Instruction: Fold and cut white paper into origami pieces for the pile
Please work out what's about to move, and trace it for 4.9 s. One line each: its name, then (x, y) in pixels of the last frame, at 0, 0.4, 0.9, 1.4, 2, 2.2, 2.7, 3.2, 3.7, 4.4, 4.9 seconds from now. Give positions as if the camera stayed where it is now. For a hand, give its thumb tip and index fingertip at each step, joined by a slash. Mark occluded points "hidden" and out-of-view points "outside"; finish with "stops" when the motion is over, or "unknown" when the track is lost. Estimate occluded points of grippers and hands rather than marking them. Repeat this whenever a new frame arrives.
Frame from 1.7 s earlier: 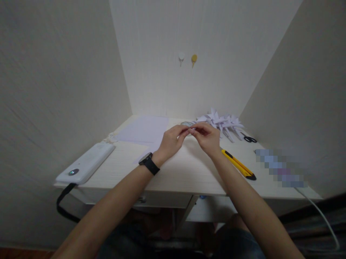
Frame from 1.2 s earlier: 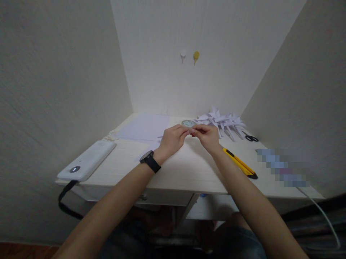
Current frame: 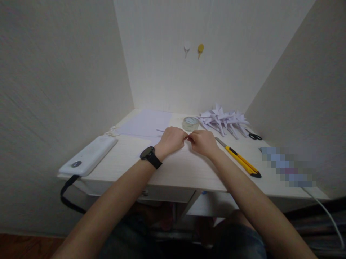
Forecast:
right hand: (191, 139)/(190, 140) (193, 140)/(192, 141) (194, 142)/(193, 143) (192, 139)/(193, 142) (190, 139)/(192, 141) (190, 136)/(191, 139) (190, 136)/(190, 139) (189, 134)/(189, 134) (189, 137)/(188, 138) (188, 136)/(190, 140) (188, 136)/(188, 132)

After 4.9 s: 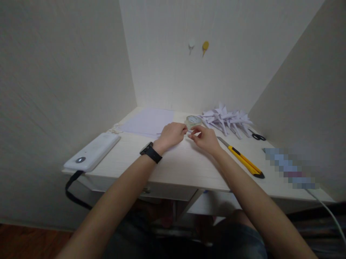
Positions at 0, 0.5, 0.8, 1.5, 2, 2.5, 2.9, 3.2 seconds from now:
thin rolled white paper stick: (189, 132) (192, 130) (191, 133) (189, 138) stops
left hand: (185, 131)/(186, 133) (189, 129)/(191, 131) (189, 134)/(190, 136) (186, 140)/(188, 138) (187, 141)/(190, 140) (188, 141)/(192, 139) stops
right hand: (190, 135)/(190, 131) (194, 129)/(192, 128) (191, 134)/(193, 133) (192, 140)/(193, 134) (192, 143)/(192, 137) (193, 140)/(198, 136) (193, 140)/(200, 134) (193, 140)/(202, 134)

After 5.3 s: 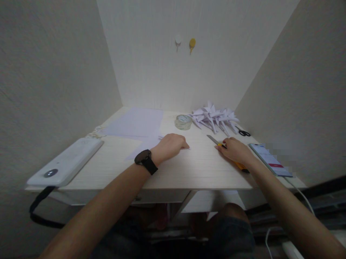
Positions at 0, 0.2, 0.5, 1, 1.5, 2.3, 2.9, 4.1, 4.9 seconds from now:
yellow utility knife: (230, 154) (230, 153) (224, 145) stops
right hand: (217, 146)/(223, 146) (220, 144)/(223, 146) (220, 145)/(210, 138) (216, 149)/(201, 145) stops

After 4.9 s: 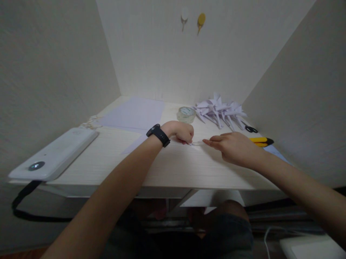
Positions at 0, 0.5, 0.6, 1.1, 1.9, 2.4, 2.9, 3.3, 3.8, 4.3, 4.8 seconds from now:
yellow utility knife: (237, 142) (237, 143) (237, 142) (237, 143) (237, 142) (237, 143) (238, 142) (237, 139) (237, 139) (237, 138) (226, 142)
left hand: (189, 143)/(187, 146) (189, 144)/(187, 146) (188, 144)/(187, 146) (190, 144)/(188, 145) (189, 144)/(187, 144) (190, 144)/(187, 144) (189, 143)/(187, 146) (188, 144)/(187, 145) (188, 143)/(188, 146) (190, 143)/(189, 145) (189, 145)/(193, 143)

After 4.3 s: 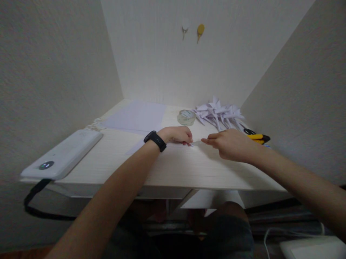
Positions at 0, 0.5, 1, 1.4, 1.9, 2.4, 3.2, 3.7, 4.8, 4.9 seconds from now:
thin rolled white paper stick: (190, 144) (192, 146) (199, 149) (201, 149) (202, 150) (200, 147) (201, 142) (203, 136) stops
yellow utility knife: (236, 140) (225, 144) (234, 150) (236, 151) (236, 150) (249, 145) (252, 154) (251, 155) (249, 156) (248, 157)
left hand: (190, 144)/(189, 146) (189, 147)/(193, 145) (198, 150)/(198, 148) (201, 152)/(200, 151) (199, 151)/(200, 150) (196, 149)/(199, 148) (199, 142)/(202, 143) (201, 138)/(206, 136) stops
right hand: (219, 146)/(202, 142) (219, 147)/(205, 145) (222, 154)/(212, 150) (226, 154)/(215, 151) (223, 155)/(214, 151) (230, 150)/(213, 145) (231, 153)/(215, 144) (230, 152)/(217, 141) stops

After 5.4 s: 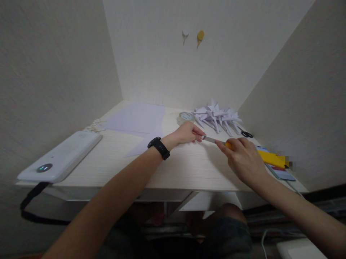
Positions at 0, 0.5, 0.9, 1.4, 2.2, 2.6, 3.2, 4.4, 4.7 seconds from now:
yellow utility knife: (249, 153) (248, 152) (247, 139) (242, 157) (248, 151) (248, 150) (248, 150) (247, 149) (245, 152)
right hand: (230, 151)/(217, 142) (230, 150)/(217, 141) (237, 141)/(233, 130) (225, 143)/(222, 141) (228, 148)/(218, 141) (227, 148)/(218, 141) (227, 148)/(216, 141) (222, 147)/(215, 139) (222, 147)/(214, 140)

